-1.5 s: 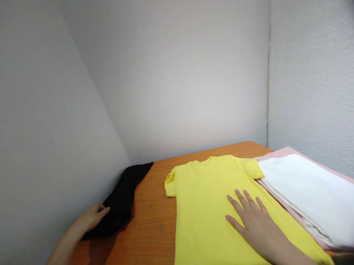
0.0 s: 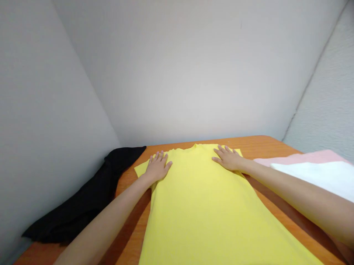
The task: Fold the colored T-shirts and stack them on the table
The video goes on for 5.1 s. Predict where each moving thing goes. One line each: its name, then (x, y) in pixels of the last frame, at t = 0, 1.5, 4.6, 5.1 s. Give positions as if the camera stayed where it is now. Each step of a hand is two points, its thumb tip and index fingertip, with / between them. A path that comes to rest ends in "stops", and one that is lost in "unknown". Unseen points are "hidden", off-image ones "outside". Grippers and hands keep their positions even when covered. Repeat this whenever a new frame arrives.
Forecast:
yellow T-shirt: (199, 202) (199, 202) (191, 220) (199, 214)
left hand: (171, 164)/(167, 156) (189, 202)/(185, 182) unknown
right hand: (213, 159)/(214, 150) (229, 217)/(228, 187) (167, 150)/(167, 147) (177, 161)/(181, 152)

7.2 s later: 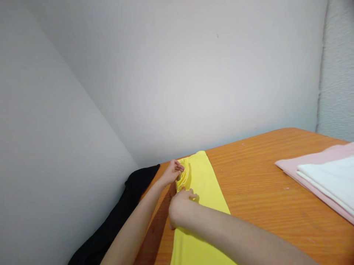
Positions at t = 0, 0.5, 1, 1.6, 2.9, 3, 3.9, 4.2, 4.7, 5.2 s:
yellow T-shirt: (204, 202) (202, 212) (205, 211) (205, 211) (214, 259) (214, 259) outside (217, 255) outside outside
left hand: (181, 170)/(182, 166) (193, 185)/(193, 175) (195, 194)/(190, 179) (179, 205)/(181, 189) outside outside outside outside outside unknown
right hand: (157, 224)/(162, 205) (172, 168)/(173, 168) (176, 175)/(176, 169) (209, 222)/(197, 196) outside outside unknown

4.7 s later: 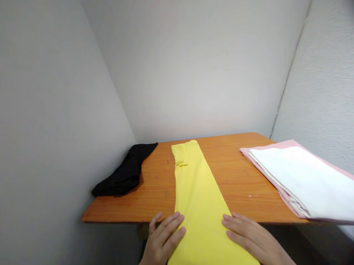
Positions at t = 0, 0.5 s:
yellow T-shirt: (198, 195) (207, 196)
right hand: (245, 249)/(228, 238) (232, 178)/(224, 184)

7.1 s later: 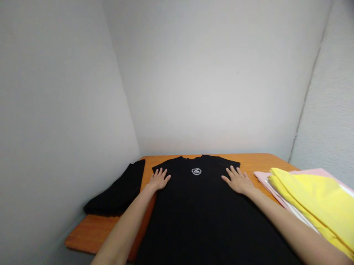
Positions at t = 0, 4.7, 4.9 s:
left hand: (170, 176)/(166, 170) (173, 223)/(169, 224) (168, 179)/(165, 182)
right hand: (223, 177)/(227, 170) (187, 177)/(192, 167) (186, 178)/(191, 168)

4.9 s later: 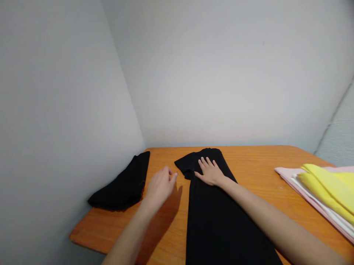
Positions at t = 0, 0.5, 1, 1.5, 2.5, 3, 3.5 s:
black T-shirt with white logo: (218, 210) (211, 202) (216, 197) (218, 197) (231, 227) (225, 231) outside
left hand: (175, 175)/(172, 177) (184, 161)/(180, 162) (191, 151)/(188, 153) (196, 162)/(204, 162) (206, 177)/(210, 166) outside outside
right hand: (194, 172)/(199, 161) (193, 172)/(199, 160) (181, 191)/(189, 173) (175, 201)/(183, 181) outside outside outside

